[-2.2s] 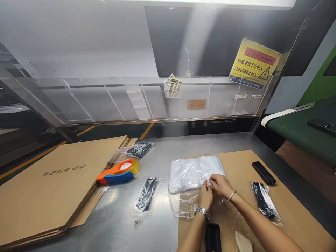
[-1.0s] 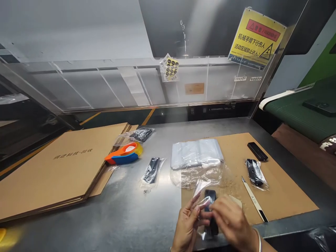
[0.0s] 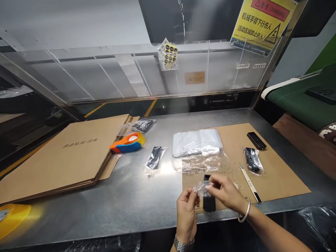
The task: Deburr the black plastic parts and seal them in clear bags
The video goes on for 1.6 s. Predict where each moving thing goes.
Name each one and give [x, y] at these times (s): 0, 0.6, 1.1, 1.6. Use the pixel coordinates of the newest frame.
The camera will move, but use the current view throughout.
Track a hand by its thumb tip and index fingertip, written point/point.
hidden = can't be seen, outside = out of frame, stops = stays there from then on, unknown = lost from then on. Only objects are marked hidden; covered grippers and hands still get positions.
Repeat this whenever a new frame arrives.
clear plastic bag: [200, 193] [188, 184] [191, 188] [192, 197]
black plastic shell: [209, 195] [210, 193] [210, 222] [204, 214]
left hand: [198, 188]/[199, 197] [182, 187]/[184, 181] [193, 196]/[195, 191] [196, 202]/[197, 193]
right hand: [207, 188]/[213, 192] [209, 190]/[212, 192] [215, 216]/[220, 226] [211, 210]/[212, 218]

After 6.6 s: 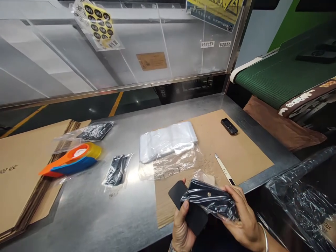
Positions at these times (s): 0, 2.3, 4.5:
black plastic shell: [188, 208] [220, 206] hidden
beige wedge sponge: [207, 179] [207, 179] [201, 235]
left hand: [185, 198]/[178, 183] [211, 195]/[220, 187] unknown
right hand: [225, 210]/[226, 187] [294, 177]/[287, 170] outside/[192, 240]

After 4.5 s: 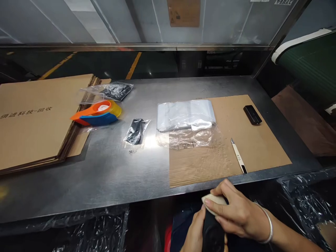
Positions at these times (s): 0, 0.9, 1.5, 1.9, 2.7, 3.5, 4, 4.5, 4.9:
black plastic shell: hidden [197, 206] [189, 200] [194, 203] [203, 206] [203, 203] [203, 203] [203, 203] [202, 208]
beige wedge sponge: [214, 203] [220, 205] [215, 208] [199, 202] [207, 179] [217, 157] stops
right hand: [225, 220]/[209, 204] [225, 215]/[213, 200] [223, 214]/[208, 201] [204, 211]/[190, 199] [210, 183]/[200, 173] [209, 198]/[203, 190] [211, 199]/[210, 198] [211, 198]/[209, 197] [215, 174]/[216, 176]

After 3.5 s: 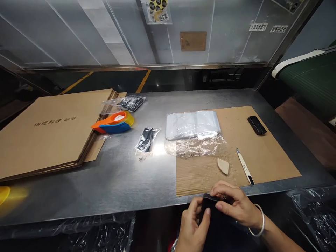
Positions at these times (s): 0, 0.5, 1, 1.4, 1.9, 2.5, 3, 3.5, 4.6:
black plastic shell: [211, 211] [211, 212] [211, 211] [210, 216] [187, 196] [175, 195] [174, 196] [171, 198] [158, 209]
white utility knife: [245, 167] [245, 167] [245, 167] [245, 167] [245, 165] [204, 229] [205, 229] [204, 229] [200, 226]
left hand: [211, 208]/[212, 204] [214, 211]/[213, 210] [215, 211]/[215, 209] [200, 194]/[220, 207] [177, 183]/[191, 182] [160, 187]/[181, 183] [157, 193]/[178, 182] [153, 198]/[176, 185] [135, 228]/[141, 193]
right hand: [217, 206]/[211, 198] [219, 207]/[218, 207] [219, 206]/[216, 205] [221, 183]/[223, 185] [242, 165]/[240, 168] [199, 225]/[207, 244] [199, 227]/[211, 241] [198, 228]/[211, 244] [205, 227]/[198, 222]

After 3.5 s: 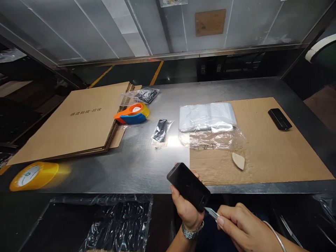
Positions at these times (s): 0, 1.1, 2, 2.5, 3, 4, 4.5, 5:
black plastic shell: [188, 187] [177, 195] [177, 191] [186, 187] [188, 188] [194, 186] [195, 186] [215, 195]
white utility knife: [222, 220] [217, 217] [224, 208] [230, 203] [231, 205] [231, 205] [232, 220] [224, 208]
left hand: [172, 185]/[193, 175] [157, 210]/[161, 179] [158, 200]/[165, 177] [173, 180]/[190, 174] [172, 184]/[191, 175] [181, 175]/[199, 175] [181, 176]/[200, 175] [208, 177]/[221, 188]
right hand: [216, 218]/[228, 235] [223, 218]/[214, 212] [227, 210]/[212, 194] [227, 207]/[220, 192] [229, 209]/[222, 196] [225, 203]/[232, 210] [222, 209]/[229, 230] [214, 218]/[225, 215]

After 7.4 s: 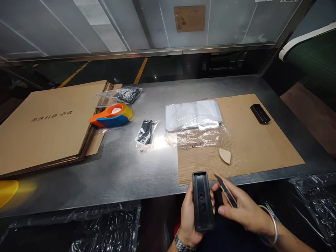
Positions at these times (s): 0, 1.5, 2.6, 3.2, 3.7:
black plastic shell: [203, 201] [206, 199] [209, 202] stops
white utility knife: [227, 193] [217, 195] [216, 194] [217, 186] [217, 185]
left hand: [195, 182]/[213, 189] [198, 193]/[191, 178] [201, 194]/[193, 180] [201, 194]/[194, 179] [206, 198]/[198, 180]
right hand: [219, 208]/[214, 174] [217, 196]/[210, 190] [215, 193]/[208, 186] [215, 184]/[212, 190] [205, 189]/[209, 194]

